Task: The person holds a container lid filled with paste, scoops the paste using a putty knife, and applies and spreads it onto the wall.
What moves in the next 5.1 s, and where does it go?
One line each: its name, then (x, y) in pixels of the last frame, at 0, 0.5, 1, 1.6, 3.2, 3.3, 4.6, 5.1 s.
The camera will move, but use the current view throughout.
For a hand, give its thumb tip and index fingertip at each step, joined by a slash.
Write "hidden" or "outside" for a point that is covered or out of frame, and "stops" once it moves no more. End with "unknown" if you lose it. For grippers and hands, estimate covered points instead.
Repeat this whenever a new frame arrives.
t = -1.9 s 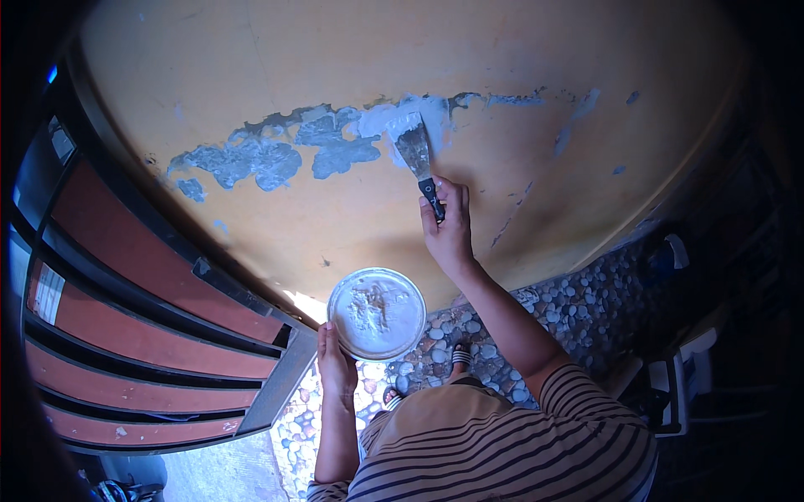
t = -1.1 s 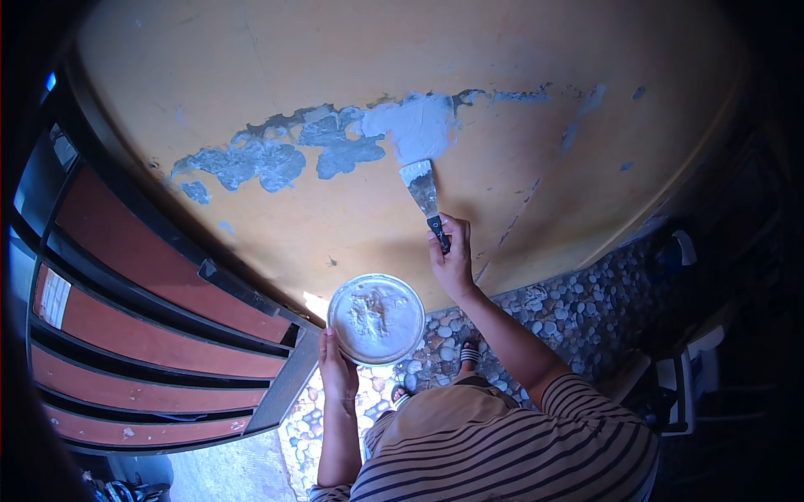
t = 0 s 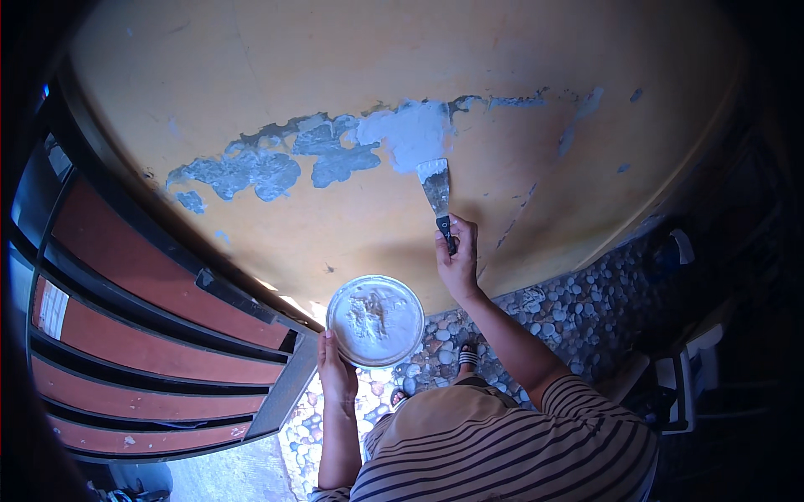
putty knife with black handle: (440, 206) (388, 219) (304, 258) (355, 182) (321, 198) (330, 195) (324, 193) (318, 190)
round white lid with paste: (376, 321) (348, 343) (286, 384) (326, 321) (268, 337) (275, 339) (271, 322) (274, 320)
left hand: (328, 333)/(337, 326) (300, 355)/(310, 347) (246, 390)/(255, 387) (280, 336)/(290, 331) (225, 338)/(238, 334) (230, 339)/(242, 334) (228, 323)/(240, 320) (230, 322)/(242, 317)
right hand: (436, 233)/(448, 214) (393, 250)/(401, 231) (318, 286)/(320, 267) (363, 207)/(369, 189) (341, 228)/(342, 208) (344, 221)/(343, 200) (330, 223)/(337, 203) (321, 219)/(330, 199)

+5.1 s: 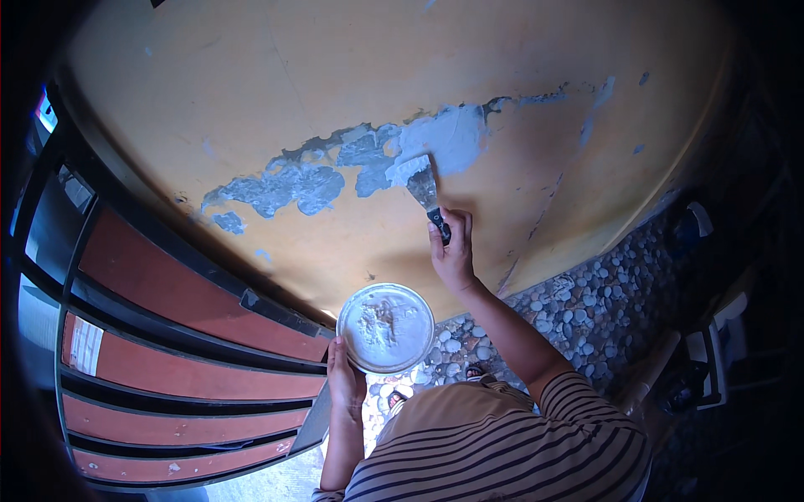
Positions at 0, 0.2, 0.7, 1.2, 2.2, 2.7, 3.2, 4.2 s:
putty knife with black handle: (428, 200) (420, 211) (406, 234) (426, 207) (482, 179) (459, 195) (458, 191) (451, 199)
round white lid with paste: (386, 329) (388, 330) (365, 334) (363, 339) (423, 312) (414, 316) (390, 325) (373, 342)
left hand: (339, 338)/(349, 332) (340, 339)/(350, 333) (321, 344)/(331, 338) (318, 349)/(328, 342) (376, 324)/(385, 318) (366, 327)/(376, 320) (344, 334)/(354, 329) (329, 352)/(339, 346)
right hand: (433, 227)/(443, 208) (427, 234)/(434, 218) (411, 257)/(417, 240) (446, 221)/(441, 212) (500, 190)/(510, 192) (477, 210)/(483, 212) (476, 204)/(483, 206) (469, 210)/(479, 210)

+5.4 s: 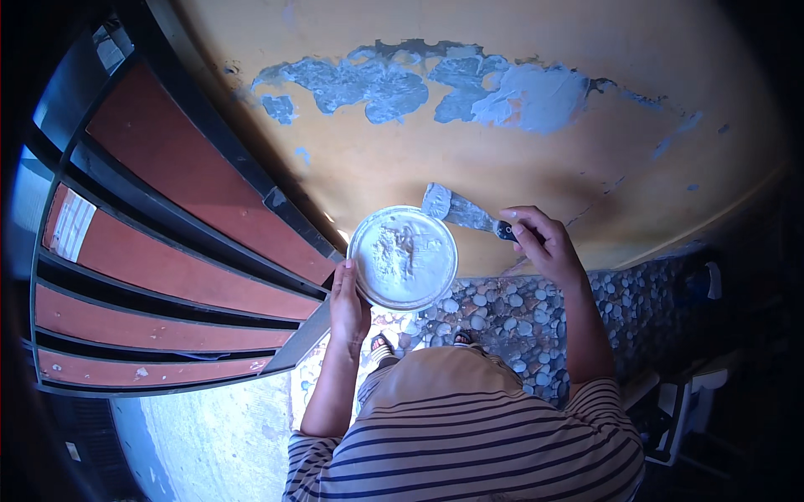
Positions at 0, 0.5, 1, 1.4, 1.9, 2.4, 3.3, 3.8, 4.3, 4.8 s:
putty knife with black handle: (481, 221) (417, 264) (405, 272) (416, 264) (459, 236) (558, 138) (558, 105) (576, 108) (583, 103) (586, 97)
round white lid with paste: (402, 257) (369, 257) (358, 256) (368, 248) (404, 218) (446, 199) (448, 205) (471, 208) (471, 211) (481, 213)
left hand: (347, 260)/(361, 257) (321, 262)/(335, 260) (311, 262)/(323, 261) (323, 255)/(334, 249) (350, 221)/(364, 220) (382, 201)/(395, 198) (383, 205)/(396, 201) (405, 205)/(419, 199) (408, 211)/(420, 203) (415, 212)/(429, 208)
right hand: (515, 228)/(507, 219) (447, 267)/(441, 260) (431, 274)/(427, 268) (441, 269)/(437, 263) (481, 247)/(479, 240) (573, 171)/(573, 156) (565, 132)/(577, 116) (579, 138)/(592, 124) (586, 130)/(601, 114) (587, 124)/(602, 111)

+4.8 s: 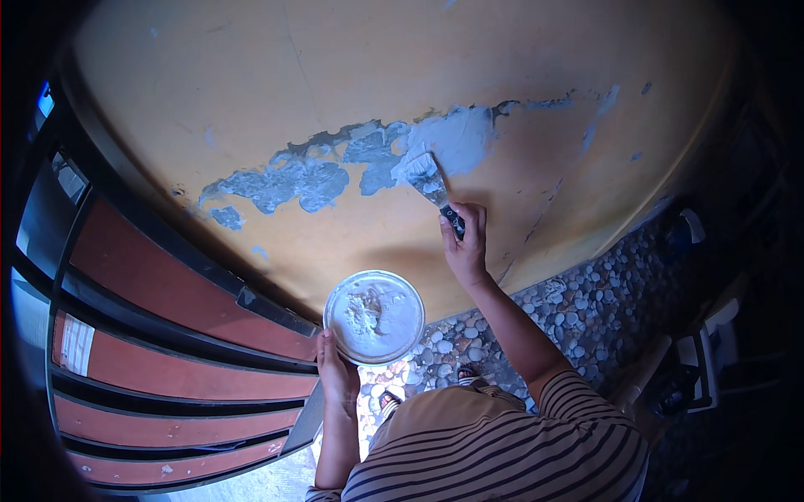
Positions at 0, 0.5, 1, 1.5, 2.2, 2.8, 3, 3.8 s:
putty knife with black handle: (437, 196) (440, 201) (425, 215) (374, 225) (353, 249) (338, 244) (341, 255) (371, 232)
round white lid with paste: (374, 318) (374, 325) (365, 328) (339, 339) (326, 346) (316, 351) stops
left hand: (326, 331)/(337, 324) (328, 338)/(337, 330) (321, 342)/(330, 333) (297, 354)/(306, 342) unknown
right hand: (444, 218)/(453, 203) (440, 229)/(452, 214) (419, 240)/(431, 226) (371, 249)/(381, 236) (352, 270)/(361, 259) (337, 268)/(347, 260) (343, 278)/(351, 268) (355, 258)/(370, 251)

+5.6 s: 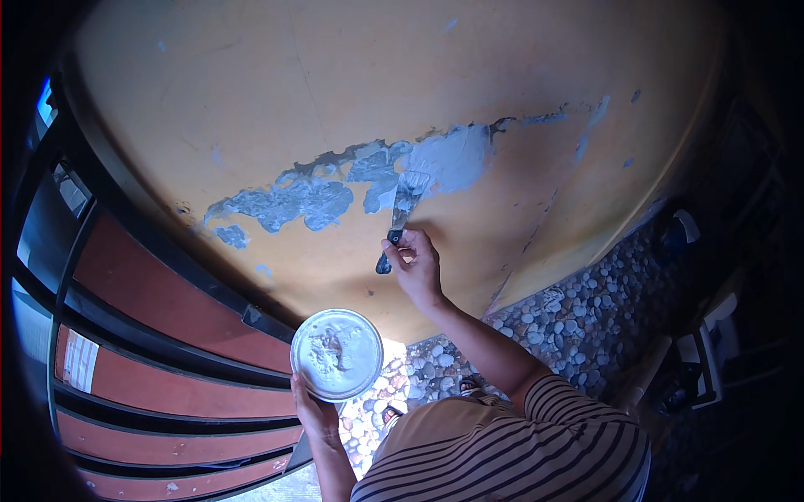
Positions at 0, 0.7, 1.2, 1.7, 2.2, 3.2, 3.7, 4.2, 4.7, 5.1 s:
putty knife with black handle: (401, 218) (399, 224) (402, 239) (380, 251) (361, 247) (365, 259) (337, 277) (332, 254) (332, 263) (340, 263)
round white lid with paste: (337, 355) (335, 350) (343, 358) (330, 365) (316, 365) (310, 372) (300, 377) (295, 372) stops
left hand: (295, 376)/(303, 360) (293, 371)/(301, 355) (300, 379)/(308, 363) (290, 385)/(298, 369) (278, 386)/(287, 370) (272, 391)/(281, 376) (264, 395)/(273, 381) (260, 388)/(269, 375) stops
right hand: (385, 244)/(397, 237) (380, 251)/(392, 243) (387, 263)/(399, 256) (367, 276)/(378, 269) (343, 273)/(351, 268) (351, 279)/(354, 277) (327, 302)/(338, 293) (324, 275)/(335, 268) (327, 284)/(338, 277) (330, 286)/(341, 276)

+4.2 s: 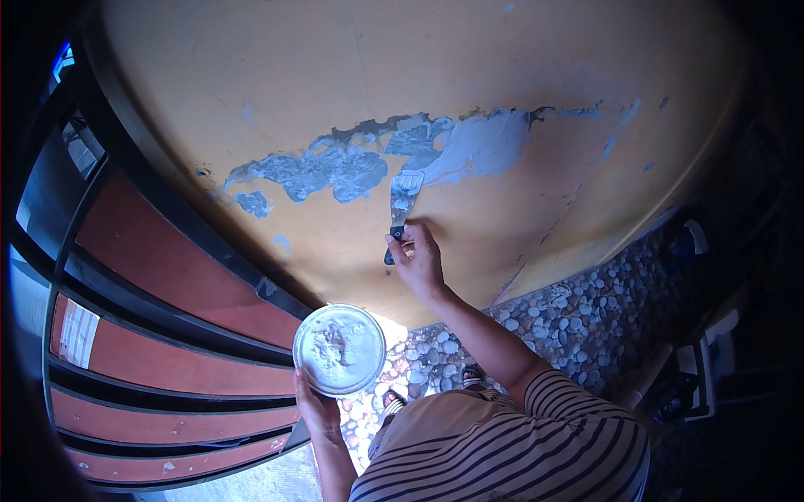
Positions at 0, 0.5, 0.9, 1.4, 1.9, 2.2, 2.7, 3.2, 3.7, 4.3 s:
putty knife with black handle: (400, 216) (400, 225) (412, 225) (398, 229) (420, 216) (387, 244) (425, 231) (446, 233) (459, 236) (439, 245)
round white lid with paste: (339, 350) (341, 349) (342, 349) (341, 347) (339, 341) (344, 344) (352, 348) (375, 352) (387, 355) (374, 354)
left hand: (298, 370)/(306, 354) (298, 370)/(307, 354) (298, 370)/(308, 353) (296, 367)/(308, 350) (296, 361)/(308, 345) (300, 364)/(309, 348) (307, 369)/(316, 352) (328, 374)/(336, 355) (340, 381)/(348, 361) (330, 376)/(336, 358)
right hand: (388, 238)/(401, 232) (393, 248)/(406, 241) (398, 251)/(412, 240) (383, 254)/(397, 245) (400, 240)/(412, 235) (378, 270)/(391, 263) (415, 253)/(422, 247) (432, 260)/(437, 254) (449, 262)/(452, 258) (430, 271)/(434, 266)

